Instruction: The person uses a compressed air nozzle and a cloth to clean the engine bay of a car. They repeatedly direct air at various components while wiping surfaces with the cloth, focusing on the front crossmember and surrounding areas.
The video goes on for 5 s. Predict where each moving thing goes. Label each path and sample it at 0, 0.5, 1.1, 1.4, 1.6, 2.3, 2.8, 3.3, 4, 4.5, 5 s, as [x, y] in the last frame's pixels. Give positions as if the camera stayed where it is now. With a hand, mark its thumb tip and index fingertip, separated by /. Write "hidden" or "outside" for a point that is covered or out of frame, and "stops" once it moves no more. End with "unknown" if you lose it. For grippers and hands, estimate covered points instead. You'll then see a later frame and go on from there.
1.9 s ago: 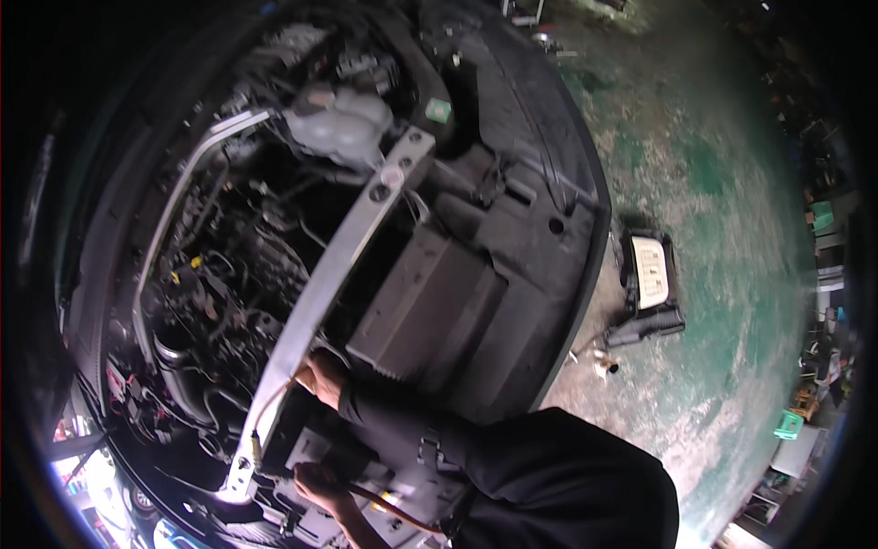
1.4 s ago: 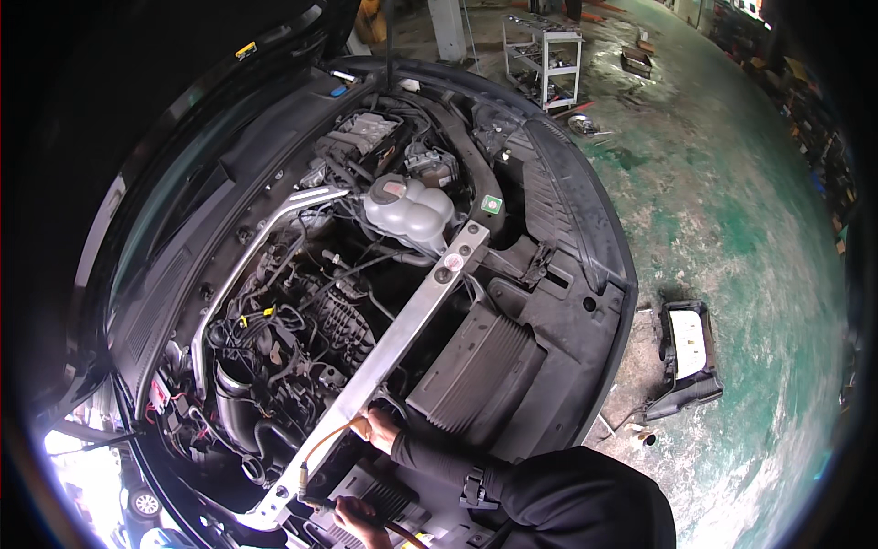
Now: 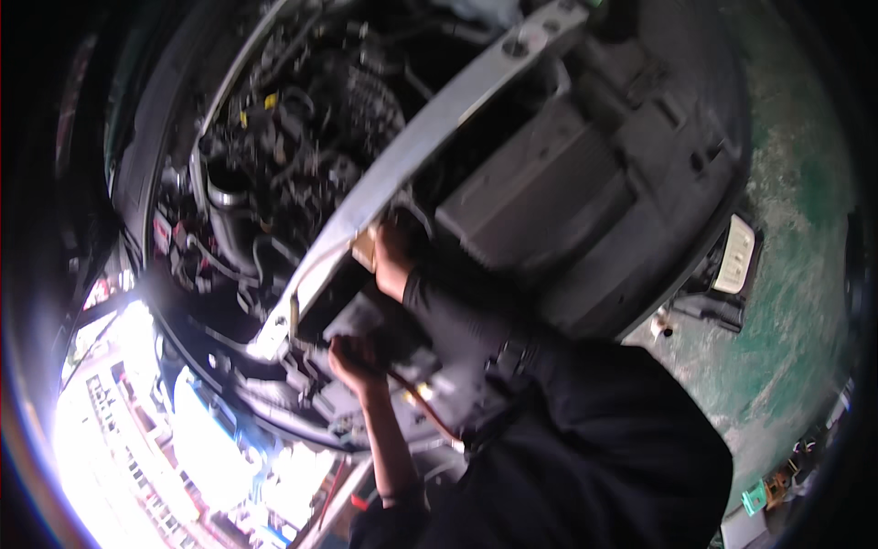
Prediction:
stained white cloth: [364, 248] [370, 232] [370, 229] [370, 228] [368, 232] [368, 234] [370, 234] [372, 230] [371, 233] [373, 234] [374, 241]
left hand: [335, 340]/[346, 355] [355, 29]/[359, 66] unknown
right hand: [376, 218]/[364, 223] [372, 149]/[369, 151] [361, 132]/[360, 135] [361, 145]/[360, 146] [361, 152]/[360, 153] [357, 174]/[358, 174] [356, 192]/[357, 190] [357, 219]/[359, 215] [365, 208]/[358, 214] [375, 204]/[363, 209] [379, 206]/[375, 211]

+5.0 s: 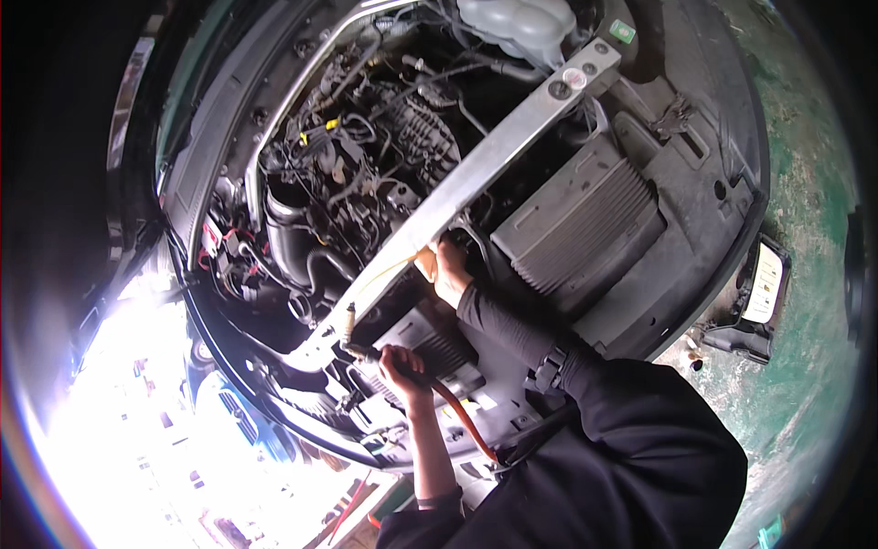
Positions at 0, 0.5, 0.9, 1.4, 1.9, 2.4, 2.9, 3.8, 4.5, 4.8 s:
black-handled nozzle with brass fittings and orange hose: [365, 353] [365, 353] [354, 380] [341, 362] [338, 354] [384, 355] [366, 348] [372, 346] [371, 339] [369, 339]
stained white cloth: [425, 264] [425, 263] [403, 300] [415, 235] [395, 274] [413, 266] [438, 250] [529, 271] [593, 274] [593, 272]
left hand: [384, 350]/[394, 353] [383, 349]/[396, 357] [375, 381]/[380, 387] [362, 364]/[368, 368] [357, 355]/[369, 360] [409, 361]/[419, 361] [380, 347]/[391, 351] [387, 347]/[397, 353] [387, 334]/[394, 337] [387, 333]/[394, 337]
right hand: [431, 231]/[427, 236] [438, 236]/[427, 237] [404, 269]/[396, 277] [411, 229]/[417, 216] [392, 271]/[394, 260] [422, 269]/[425, 263] [436, 249]/[434, 239] [532, 270]/[536, 259] [595, 273]/[606, 267] [595, 272]/[605, 265]

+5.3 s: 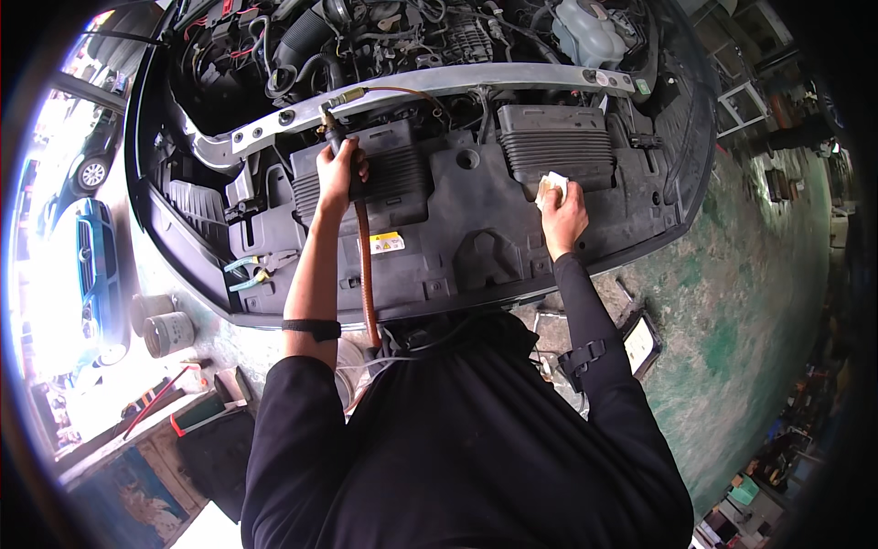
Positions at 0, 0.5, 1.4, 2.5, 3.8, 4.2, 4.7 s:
black-handled nozzle with brass fittings and orange hose: [335, 135] [333, 133] [334, 133] [355, 118] [355, 131] [344, 134] [340, 137]
left hand: [354, 138]/[357, 146] [354, 137]/[356, 148] [354, 138]/[357, 147] [373, 126]/[375, 135] [381, 123]/[383, 127] [365, 138]/[366, 149] [360, 138]/[358, 152]
right hand: [555, 188]/[564, 190] [555, 188]/[563, 191] [555, 189]/[563, 191] [568, 172]/[576, 167] [575, 178]/[588, 175] [559, 188]/[567, 188] [554, 189]/[563, 191]

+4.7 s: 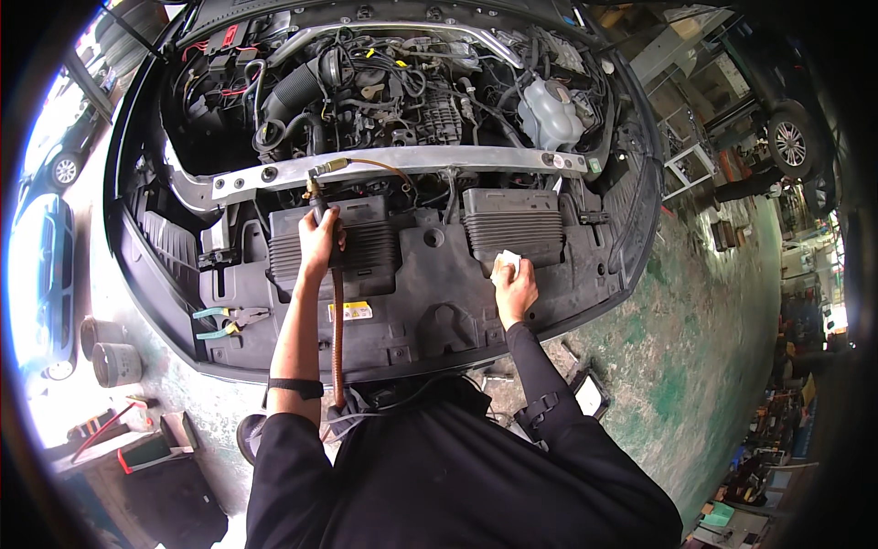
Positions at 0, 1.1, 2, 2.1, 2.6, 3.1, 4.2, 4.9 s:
black-handled nozzle with brass fittings and orange hose: [318, 203] [339, 211] [323, 227] [324, 220] [334, 206] [317, 207] stops
stained white cloth: [506, 265] [410, 188] [371, 181] [368, 180] [360, 184] [375, 184] [379, 189] [369, 187]
left hand: [337, 207]/[333, 219] [356, 223]/[350, 235] [337, 240]/[335, 240] [339, 236]/[338, 237] [346, 222]/[342, 233] [326, 217]/[327, 230] stops
right hand: [508, 265]/[516, 267] [419, 181]/[412, 182] [385, 175]/[378, 179] [386, 177]/[378, 180] [376, 174]/[371, 176] [389, 181]/[384, 177] [392, 181]/[388, 181] [387, 177]/[376, 183]

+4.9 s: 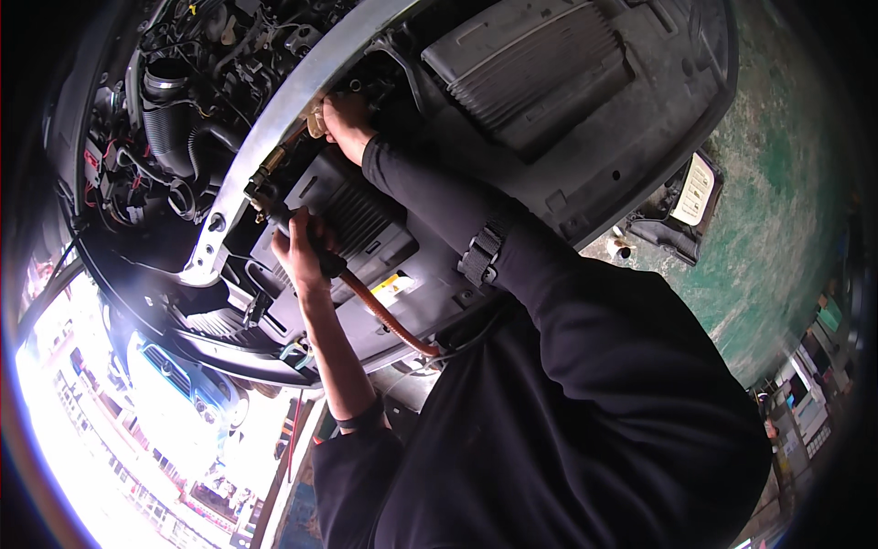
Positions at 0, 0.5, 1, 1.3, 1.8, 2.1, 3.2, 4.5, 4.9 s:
black-handled nozzle with brass fittings and orange hose: [276, 213] [276, 212] [276, 211] [281, 204] [289, 194] [285, 196] [293, 188] [276, 203] [276, 205]
stained white cloth: [316, 119] [315, 118] [317, 116] [320, 113] [324, 106] [326, 106] [342, 91] [316, 112] [316, 113]
left hand: [297, 211]/[306, 215] [295, 211]/[306, 215] [298, 209]/[307, 216] [306, 202]/[314, 214] [311, 189]/[323, 199] [309, 187]/[321, 196] [317, 179]/[327, 192] [301, 201]/[309, 208] [299, 203]/[309, 210]
right hand: [325, 91]/[319, 109] [326, 98]/[316, 109] [326, 103]/[316, 112] [319, 95]/[313, 103] [326, 88]/[320, 95] [340, 91]/[333, 93] [341, 79]/[338, 78] [331, 90]/[320, 102] [329, 92]/[323, 104]

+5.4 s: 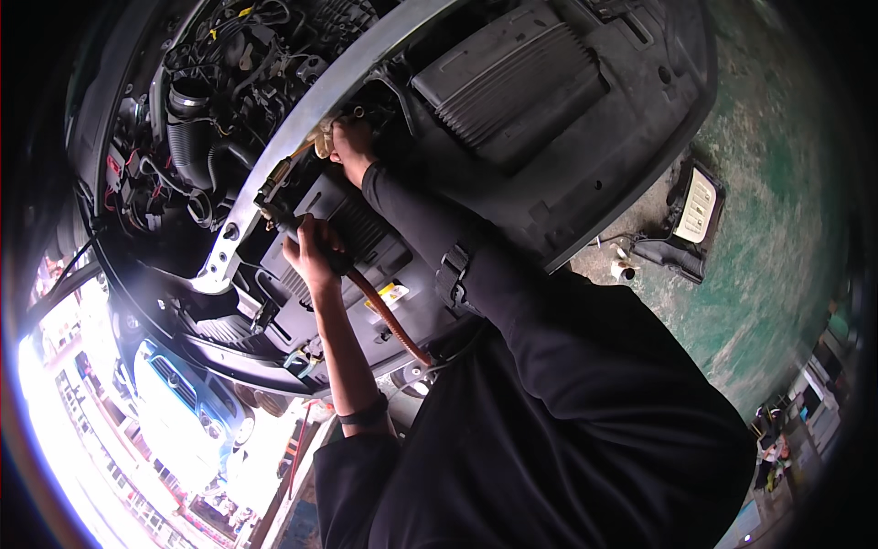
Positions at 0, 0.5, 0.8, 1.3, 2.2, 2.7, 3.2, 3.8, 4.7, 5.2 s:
black-handled nozzle with brass fittings and orange hose: [284, 218] [285, 218] [283, 217] [286, 219] [285, 219] [286, 222] [286, 220] [301, 209] [308, 212] [304, 217]
stained white cloth: [322, 139] [327, 136] [328, 136] [330, 136] [331, 137] [331, 137] [333, 134] [346, 134] [351, 133] [344, 138]
left hand: [306, 218]/[313, 223] [305, 216]/[314, 222] [305, 217]/[314, 223] [306, 217]/[313, 220] [305, 217]/[312, 222] [305, 217]/[313, 220] [308, 215]/[318, 218] [322, 205]/[332, 217] stops
right hand: [335, 120]/[331, 129] [341, 114]/[335, 122] [340, 114]/[334, 122] [339, 114]/[334, 124] [337, 115]/[331, 120] [340, 113]/[335, 126] [341, 115]/[338, 121] [345, 109]/[344, 117] [346, 111]/[349, 117] [342, 117]/[343, 133]

